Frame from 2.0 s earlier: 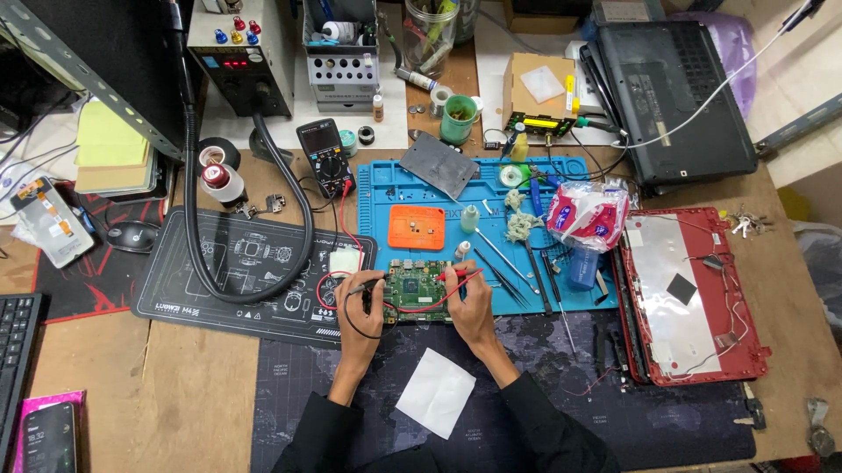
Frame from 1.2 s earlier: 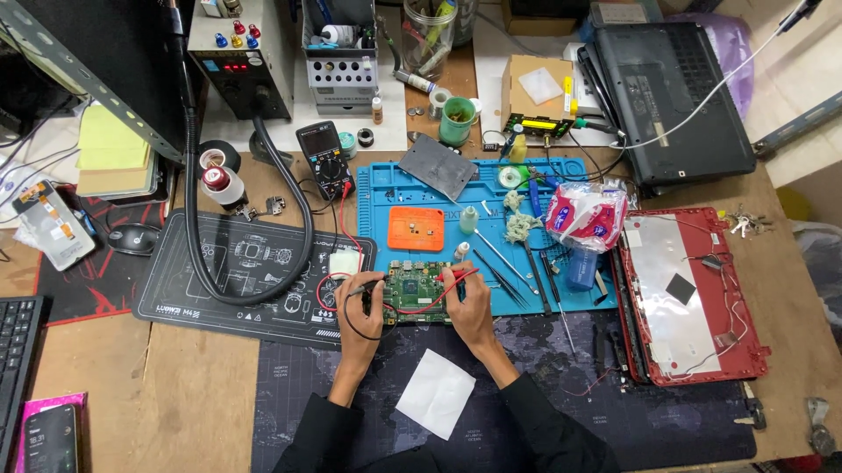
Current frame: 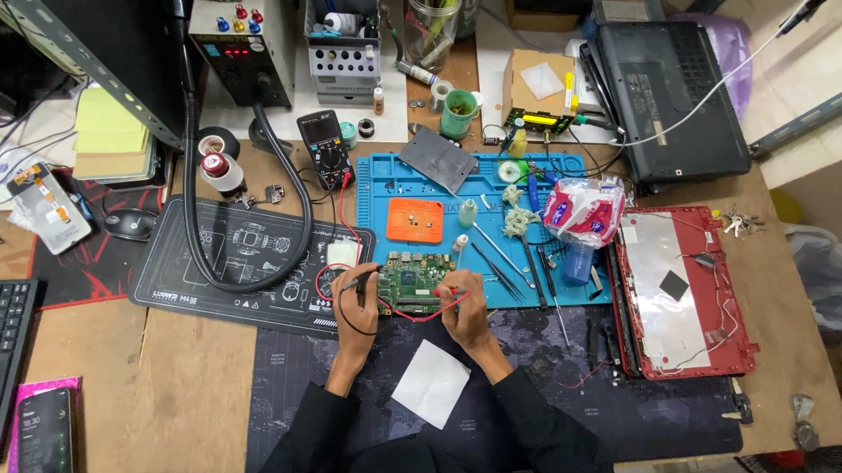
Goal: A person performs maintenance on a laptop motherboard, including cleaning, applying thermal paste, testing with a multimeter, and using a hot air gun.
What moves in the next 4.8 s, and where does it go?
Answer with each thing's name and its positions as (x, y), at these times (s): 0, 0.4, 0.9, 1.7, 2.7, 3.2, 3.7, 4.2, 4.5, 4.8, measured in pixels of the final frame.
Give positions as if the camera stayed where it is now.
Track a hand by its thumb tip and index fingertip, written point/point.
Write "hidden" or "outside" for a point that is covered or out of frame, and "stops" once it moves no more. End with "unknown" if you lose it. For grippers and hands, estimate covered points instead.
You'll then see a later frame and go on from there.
red multimeter probe: (457, 297) (398, 306) (330, 299) (365, 229) (351, 230) stops
black multimeter probe: (364, 276) (355, 278) (332, 295) (361, 234) (343, 231) stops
left hand: (372, 276)/(377, 271) (363, 276)/(367, 265) (351, 288)/(358, 285) (251, 254)/(270, 238) (381, 269)/(376, 254) (396, 278)/(387, 265) (401, 279)/(390, 263) stops
right hand: (441, 287)/(438, 294) (400, 304)/(398, 306) (322, 303)/(325, 290) (362, 236)/(357, 217) (475, 271)/(463, 262) (490, 284)/(481, 277) stops

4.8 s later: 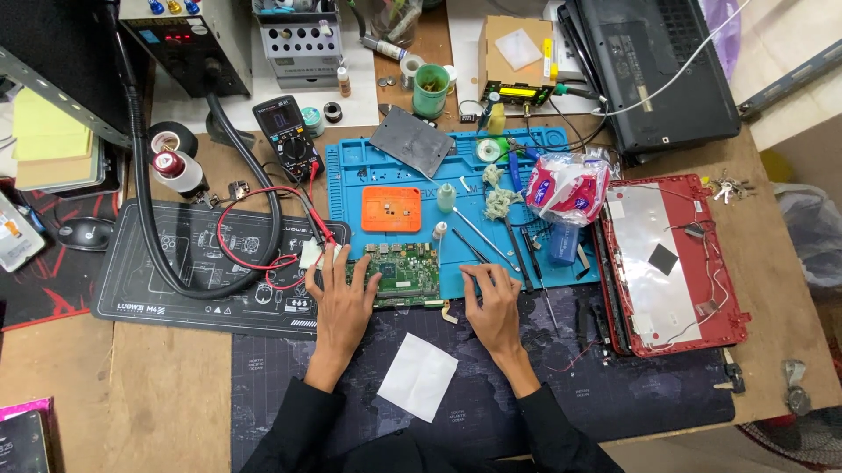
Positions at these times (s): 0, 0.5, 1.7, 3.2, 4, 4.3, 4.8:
small amber bottle with white nozzle cap: (439, 231) (439, 231) (444, 253) stops
right hand: (468, 274)/(459, 271) (467, 275)/(459, 270) (441, 256)/(435, 242) (429, 258)/(428, 252) stops

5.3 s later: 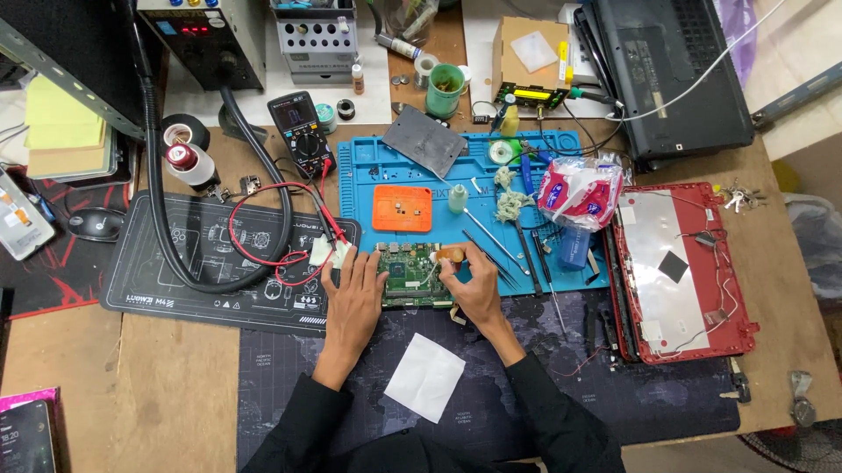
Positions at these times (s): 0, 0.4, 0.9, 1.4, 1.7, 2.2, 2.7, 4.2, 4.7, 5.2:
small amber bottle with white nozzle cap: (450, 255) (450, 255) (446, 260) (444, 261) (445, 261) (450, 259) (450, 259) (459, 249) (458, 247) (492, 226)
right hand: (446, 259)/(444, 255) (447, 257)/(445, 256) (443, 262)/(440, 260) (442, 263)/(439, 258) (442, 262)/(440, 257) (447, 260)/(445, 258) (447, 261)/(444, 257) (458, 257)/(467, 247) (454, 256)/(461, 237) (487, 232)/(495, 223)

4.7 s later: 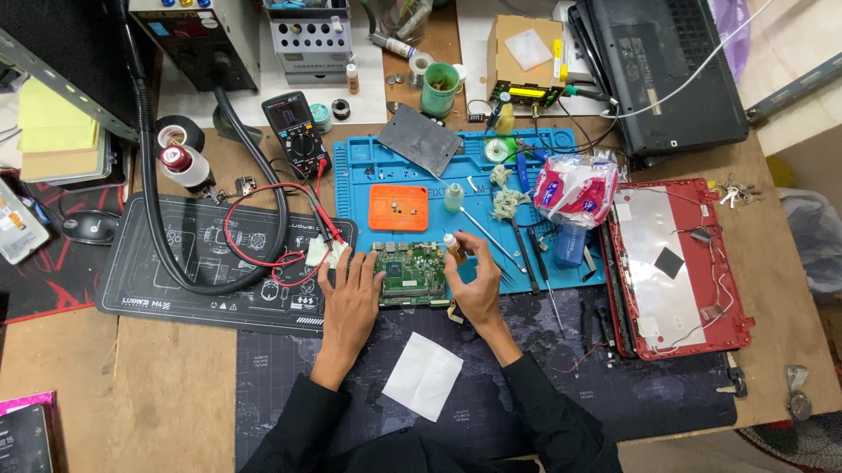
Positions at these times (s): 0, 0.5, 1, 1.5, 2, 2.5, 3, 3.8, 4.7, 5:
small amber bottle with white nozzle cap: (454, 246) (488, 224) (460, 230) (453, 231) stops
dark metal tweezers: (501, 269) (501, 269) (491, 258) (482, 249) (506, 237) (371, 215) (226, 157) (169, 100) (186, 112) (231, 171)
black hot air gun with hose: (132, 37) (132, 37) (132, 37) (132, 37) (132, 37) (132, 37) (132, 37) (119, 17) outside (96, 25)
left hand: (384, 274)/(374, 256) (384, 275)/(373, 256) (384, 275)/(374, 256) (384, 275)/(373, 257) (384, 275)/(373, 256) (362, 275)/(364, 263) (209, 207)/(225, 202) (153, 99)/(133, 95) (93, 68)/(90, 65) (69, 101)/(65, 87)
right hand: (450, 255)/(456, 236) (483, 230)/(491, 221) (457, 237)/(462, 223) (487, 261)/(486, 248) (506, 247)/(501, 238) (422, 218)/(417, 208) (328, 178)/(327, 173) (252, 149)/(255, 140) (275, 164)/(276, 155) (323, 216)/(318, 209)

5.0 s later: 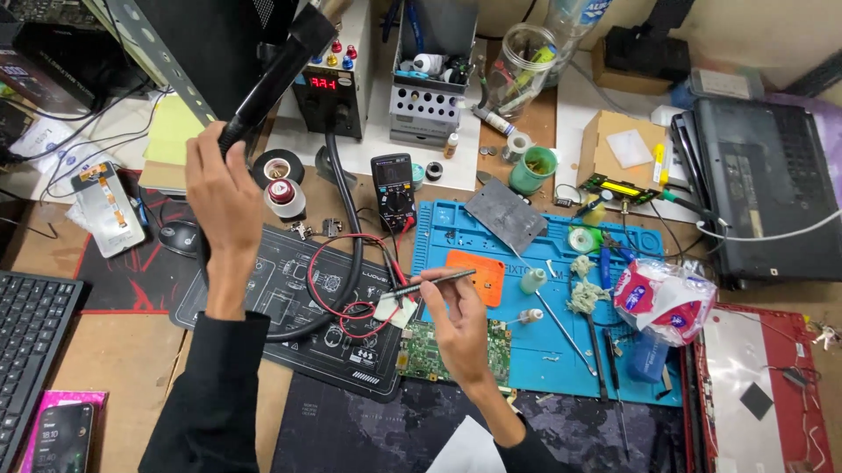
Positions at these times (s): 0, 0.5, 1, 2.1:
dark metal tweezers: (429, 282) (495, 385) (515, 406) (471, 405)
black hot air gun with hose: (274, 81) (338, 190) (408, 344) (458, 407)
left hand: (231, 141)/(229, 127) (239, 218)/(250, 198) (306, 346)/(356, 318) outside
right hand: (426, 287)/(420, 278) (496, 390)/(477, 365) (506, 416)/(498, 400) (469, 414)/(478, 373)

